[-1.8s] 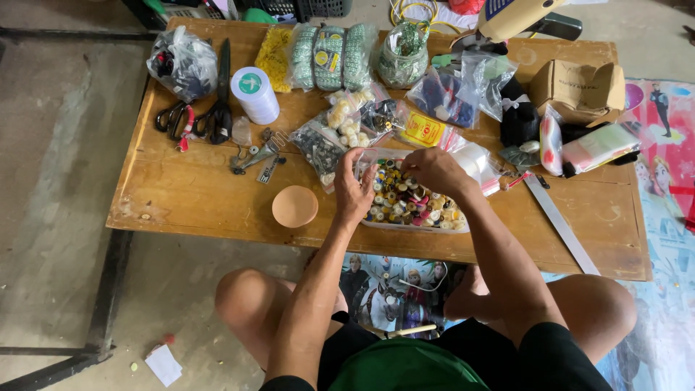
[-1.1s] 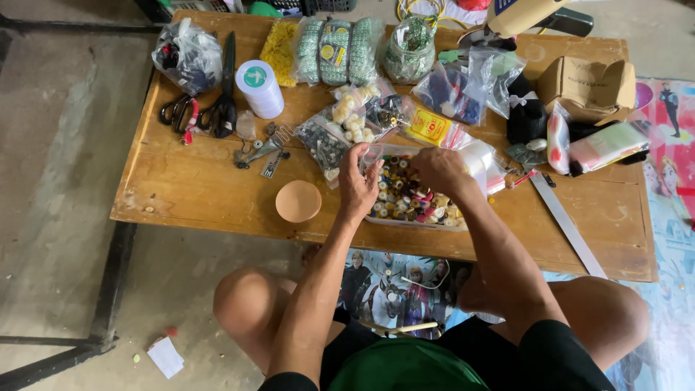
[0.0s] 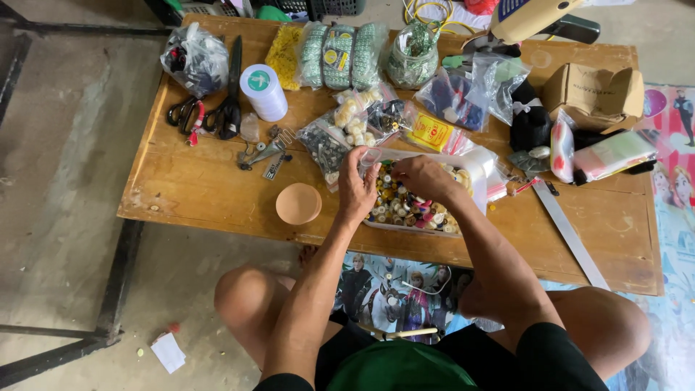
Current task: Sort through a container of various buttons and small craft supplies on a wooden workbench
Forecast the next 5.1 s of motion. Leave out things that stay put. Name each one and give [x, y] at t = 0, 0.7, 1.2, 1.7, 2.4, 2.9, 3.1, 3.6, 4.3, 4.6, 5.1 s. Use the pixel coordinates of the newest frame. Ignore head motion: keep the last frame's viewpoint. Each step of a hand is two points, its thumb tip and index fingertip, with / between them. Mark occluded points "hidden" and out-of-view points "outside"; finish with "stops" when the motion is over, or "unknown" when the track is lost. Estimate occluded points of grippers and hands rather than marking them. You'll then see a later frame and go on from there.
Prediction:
small clear zip bag: [367, 165] [367, 165] [360, 162] [364, 150] [372, 152] [364, 146] [363, 146] [367, 146] [367, 158] [378, 166] [359, 145]
left hand: [380, 163]/[367, 147] [377, 162]/[367, 146] [372, 158]/[360, 146] [380, 159]/[365, 140] [386, 159]/[373, 140] [379, 154]/[365, 134] [378, 154]/[363, 135] [381, 154]/[366, 134] [384, 169]/[369, 144] [397, 180]/[385, 149] [377, 153]/[364, 131]
right hand: [396, 179]/[392, 177] [415, 184]/[404, 197] [406, 185]/[394, 201] [393, 199]/[367, 209] [376, 193]/[384, 187] [379, 185]/[380, 183] [389, 197]/[375, 200] [376, 197]/[375, 195] [395, 176]/[395, 170] [388, 161]/[383, 153] [398, 170]/[395, 166]

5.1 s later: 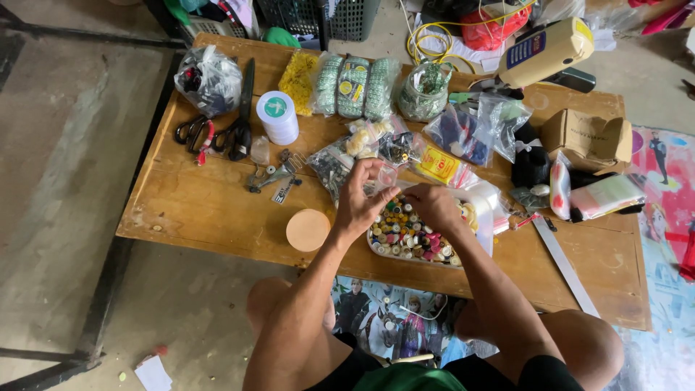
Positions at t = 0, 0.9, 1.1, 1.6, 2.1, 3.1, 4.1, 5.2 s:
small clear zip bag: [380, 179] [387, 181] [388, 181] [389, 181] [389, 182] [394, 183] stops
right hand: [407, 200]/[405, 195] [406, 210]/[413, 211] [396, 203]/[396, 208] [390, 216]/[392, 213] [410, 194]/[405, 191] [439, 194]/[434, 191] [410, 198]/[405, 194] [403, 210]/[399, 202]

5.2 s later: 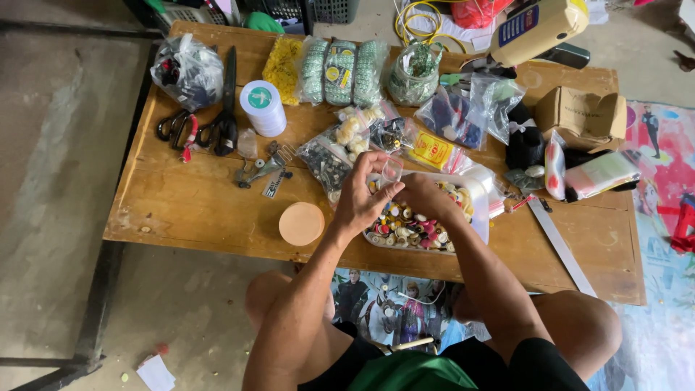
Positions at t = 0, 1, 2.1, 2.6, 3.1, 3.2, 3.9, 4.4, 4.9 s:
small clear zip bag: [388, 173] [388, 173] [390, 172] [388, 173] [394, 173] [396, 175] [391, 166] [397, 171] [407, 180]
left hand: [402, 185]/[386, 159] [404, 185]/[388, 159] [404, 181]/[391, 160] [402, 182]/[389, 159] [406, 184]/[393, 163] [409, 184]/[396, 163] [405, 175]/[391, 157] [410, 180]/[396, 160] [419, 193]/[408, 169]
right hand: [398, 198]/[393, 190] [391, 189]/[392, 188] [432, 181]/[428, 181] [421, 187]/[417, 181] [420, 186]/[418, 180] [420, 185]/[417, 186] [416, 192]/[422, 186] [427, 198]/[427, 193] [431, 177]/[431, 174]

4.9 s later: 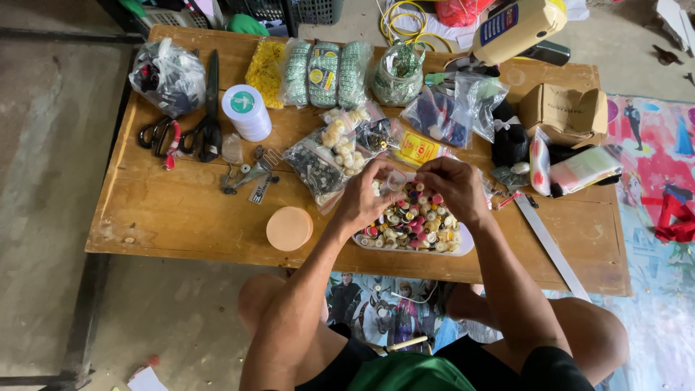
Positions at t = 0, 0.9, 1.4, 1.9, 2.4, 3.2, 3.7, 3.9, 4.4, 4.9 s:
right hand: [417, 178]/[418, 175] [402, 209]/[405, 202] [413, 204]/[412, 198] [398, 231]/[391, 232] [433, 200]/[423, 193] [428, 196]/[418, 191] [405, 193]/[396, 189] [425, 193]/[415, 188] [397, 216]/[389, 217] [399, 215]/[388, 209]

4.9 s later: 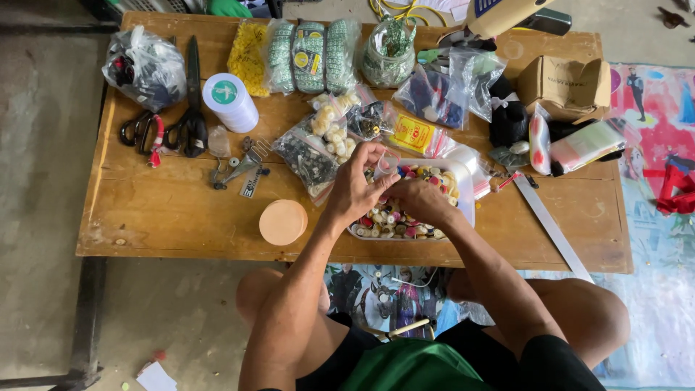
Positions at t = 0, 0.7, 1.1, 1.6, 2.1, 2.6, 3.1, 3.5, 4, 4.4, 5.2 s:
left hand: [398, 176]/[383, 153] [399, 177]/[384, 154] [399, 176]/[383, 153] [402, 175]/[386, 152] [398, 176]/[384, 153] [400, 176]/[385, 151] [371, 151]/[374, 141] [359, 148]/[385, 154] [407, 179]/[407, 172] [388, 158]/[392, 159] [406, 176]/[404, 168]
right hand: [397, 203]/[385, 197] [431, 193]/[418, 190] [406, 187]/[400, 178] [401, 227]/[379, 224] [404, 200]/[400, 193] [394, 198]/[396, 200] [390, 196]/[396, 200] [405, 189]/[404, 184] [408, 153]/[407, 147] [402, 160]/[400, 156] [407, 169]/[409, 172]

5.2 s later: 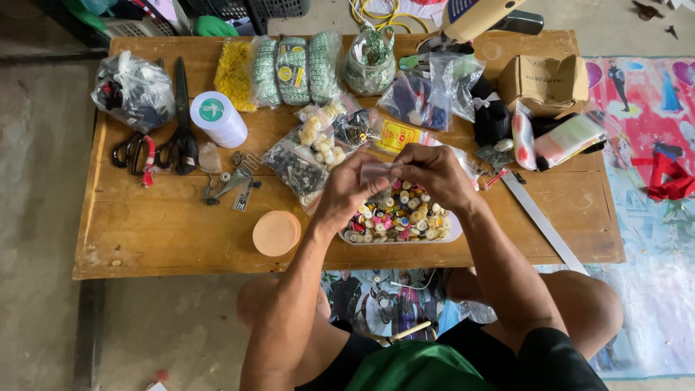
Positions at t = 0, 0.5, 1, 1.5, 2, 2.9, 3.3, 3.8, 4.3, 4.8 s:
small clear zip bag: [376, 174] [359, 175] [377, 184] [380, 185] [388, 185] [374, 174] [374, 173] [377, 175] [374, 173] [370, 170]
left hand: [389, 181]/[388, 173] [377, 173]/[369, 162] [400, 202]/[382, 183] [393, 195]/[383, 184] [405, 198]/[391, 184] [391, 185]/[379, 167] [393, 182]/[379, 165] [395, 185]/[381, 167] [393, 185]/[378, 165] [388, 182]/[373, 162]
right hand: [390, 174]/[393, 176] [415, 184]/[419, 181] [421, 178]/[426, 176] [383, 186]/[379, 184] [393, 192]/[393, 185] [430, 182]/[426, 180] [395, 187]/[383, 184] [413, 200]/[412, 197] [406, 185]/[405, 178] [398, 197]/[386, 188]

